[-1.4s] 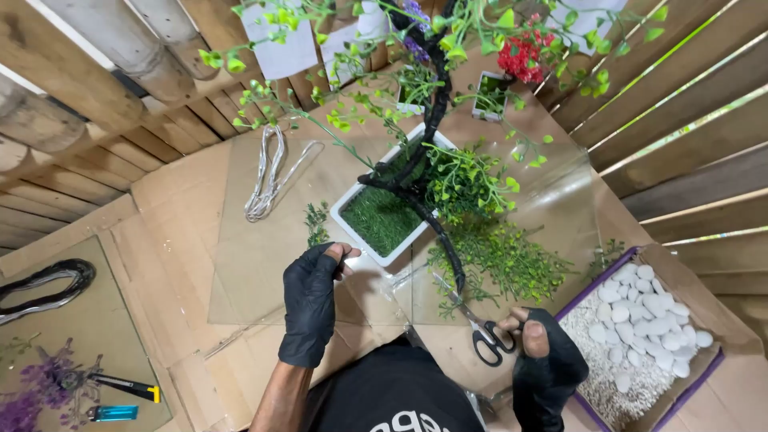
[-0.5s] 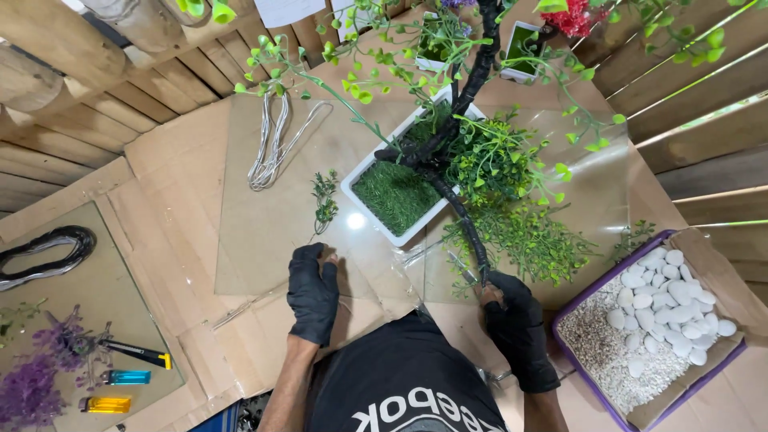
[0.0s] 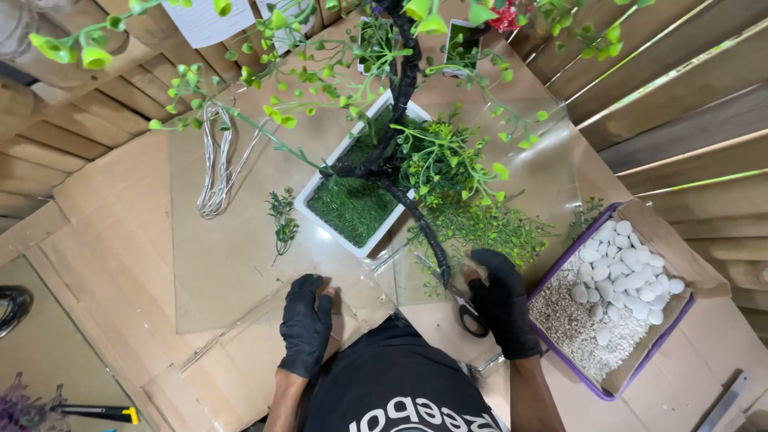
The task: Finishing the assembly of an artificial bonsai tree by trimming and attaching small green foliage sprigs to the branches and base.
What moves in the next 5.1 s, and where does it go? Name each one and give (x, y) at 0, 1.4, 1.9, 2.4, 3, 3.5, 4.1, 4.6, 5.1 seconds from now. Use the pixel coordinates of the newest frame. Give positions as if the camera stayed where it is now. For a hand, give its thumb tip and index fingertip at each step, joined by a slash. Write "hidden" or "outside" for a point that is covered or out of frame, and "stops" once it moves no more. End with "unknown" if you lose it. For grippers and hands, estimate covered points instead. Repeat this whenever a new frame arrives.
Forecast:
green sprig with round lime leaves: hidden (503, 240) (470, 247) (461, 260) (459, 263) (530, 242) (483, 291) (325, 288) (237, 289)
left hand: (329, 291)/(322, 278) (380, 302)/(379, 286) (473, 271)/(482, 272) (447, 233)/(466, 230) (447, 244)/(461, 242) (439, 257)/(447, 257) (404, 324)/(388, 343) (365, 333)/(365, 272) (254, 286)/(253, 272)
right hand: (469, 268)/(473, 254) (526, 241)/(516, 245) (490, 269)/(492, 265) (482, 284)/(484, 286) (480, 283)/(492, 281) (535, 284)/(542, 259) (512, 297)/(513, 282) (381, 292)/(381, 238) (357, 279)/(353, 199)

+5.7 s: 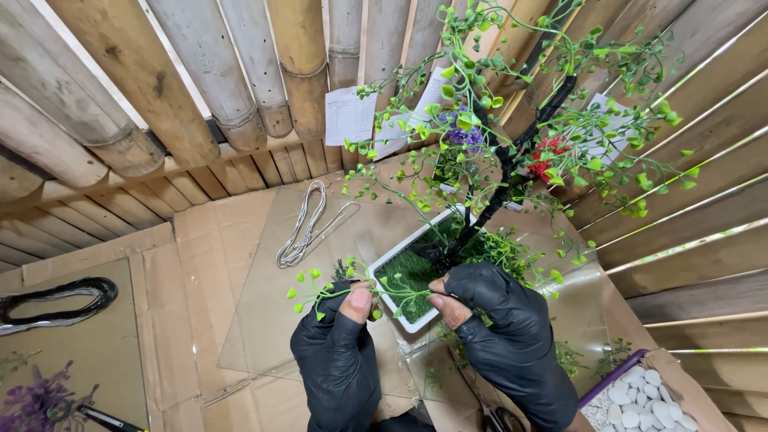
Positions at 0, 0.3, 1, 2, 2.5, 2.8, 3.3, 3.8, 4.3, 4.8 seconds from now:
green sprig with round lime leaves: (358, 290) (362, 272) (356, 274) (355, 229) (356, 228) (356, 229) (355, 229) (354, 232) stops
left hand: (360, 296)/(366, 285) (428, 328)/(402, 280) (412, 276)/(414, 266) (396, 232)/(413, 238) (400, 233)/(416, 238) (399, 232)/(414, 239) (405, 231)/(415, 236) stops
right hand: (437, 298)/(436, 288) (442, 287)/(442, 274) (427, 280)/(428, 262) (430, 230)/(438, 203) (429, 234)/(438, 203) (430, 233)/(438, 206) (430, 233)/(438, 200) (429, 232)/(439, 202) (428, 230)/(435, 210) (428, 229)/(435, 213)

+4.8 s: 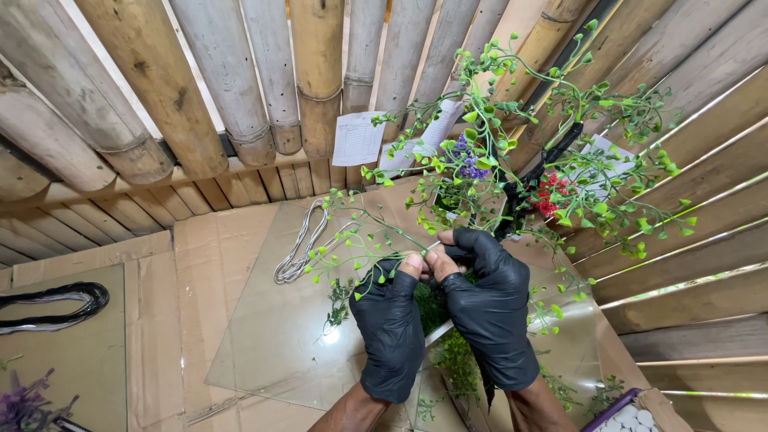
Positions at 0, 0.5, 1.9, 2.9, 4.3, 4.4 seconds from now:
left hand: (415, 259)/(422, 260) (416, 259)/(424, 258) (384, 323)/(404, 322) (412, 389)/(417, 393) (394, 431)/(398, 418) outside/(403, 427)
right hand: (435, 254)/(443, 238) (434, 254)/(440, 238) (652, 382)/(665, 371) (489, 414)/(492, 407) (504, 400)/(509, 388) (501, 402)/(504, 387)

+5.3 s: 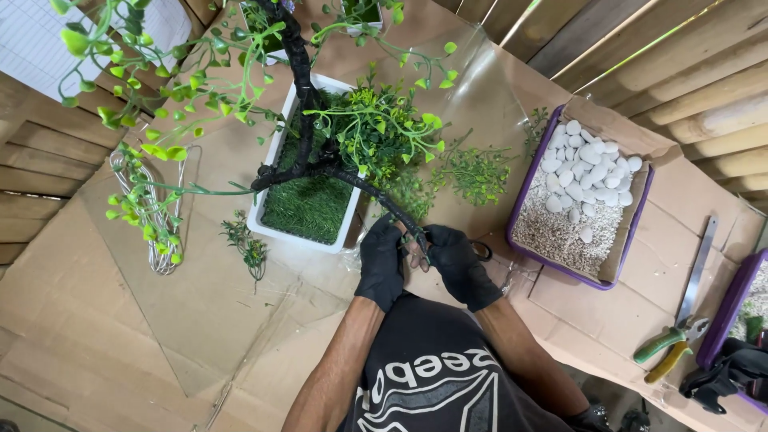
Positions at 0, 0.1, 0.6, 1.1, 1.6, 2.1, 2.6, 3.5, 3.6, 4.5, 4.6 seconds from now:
green sprig with round lime leaves: hidden hidden (451, 224) (531, 188) (446, 226) (442, 228) (443, 269) (385, 275) (381, 275) (428, 333) (428, 329)
left hand: (407, 218)/(402, 217) (398, 218)/(397, 219) (372, 218)/(375, 214) (379, 282)/(387, 268) (370, 338)/(367, 291) (376, 308)/(375, 288) (345, 304)/(357, 293) (295, 317)/(327, 328) (295, 317)/(322, 340) (323, 296)/(348, 314) (322, 294)/(342, 325)
right hand: (416, 245)/(413, 246) (418, 246)/(412, 245) (447, 224)/(451, 225) (483, 227)/(492, 241) (404, 287)/(400, 287) (392, 274)/(399, 288) (377, 300)/(374, 278) (476, 249)/(456, 198) (460, 244)/(440, 197) (363, 319)/(355, 291) (375, 318)/(387, 286)

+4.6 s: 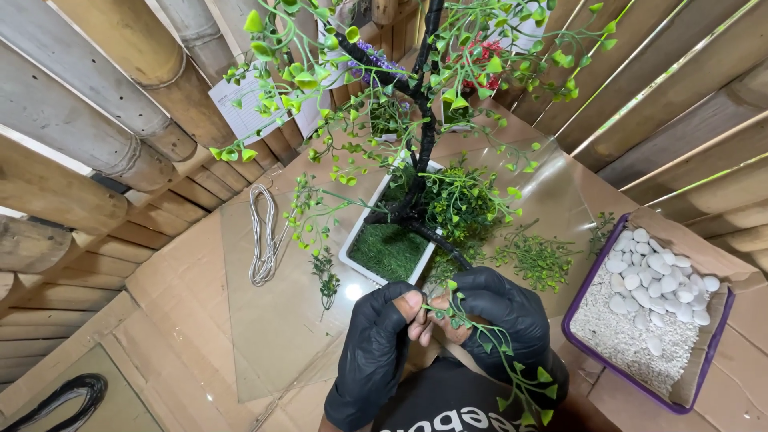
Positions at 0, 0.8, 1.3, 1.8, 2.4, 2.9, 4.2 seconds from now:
green sprig with round lime leaves: (497, 343) (484, 338) (461, 349) (440, 353) (451, 344) (440, 295) (427, 278)
left hand: (418, 292)/(427, 322) (417, 289)/(420, 272) (405, 294)/(408, 285) (404, 302)/(411, 286) (411, 283)/(414, 270) (385, 232)/(377, 214) (390, 218)/(391, 210)
right hand: (450, 329)/(465, 304) (436, 300)/(448, 297) (451, 290)/(435, 283) (433, 314)/(426, 332) (427, 290)/(424, 310) (423, 235)/(411, 245) (407, 220)/(399, 235)

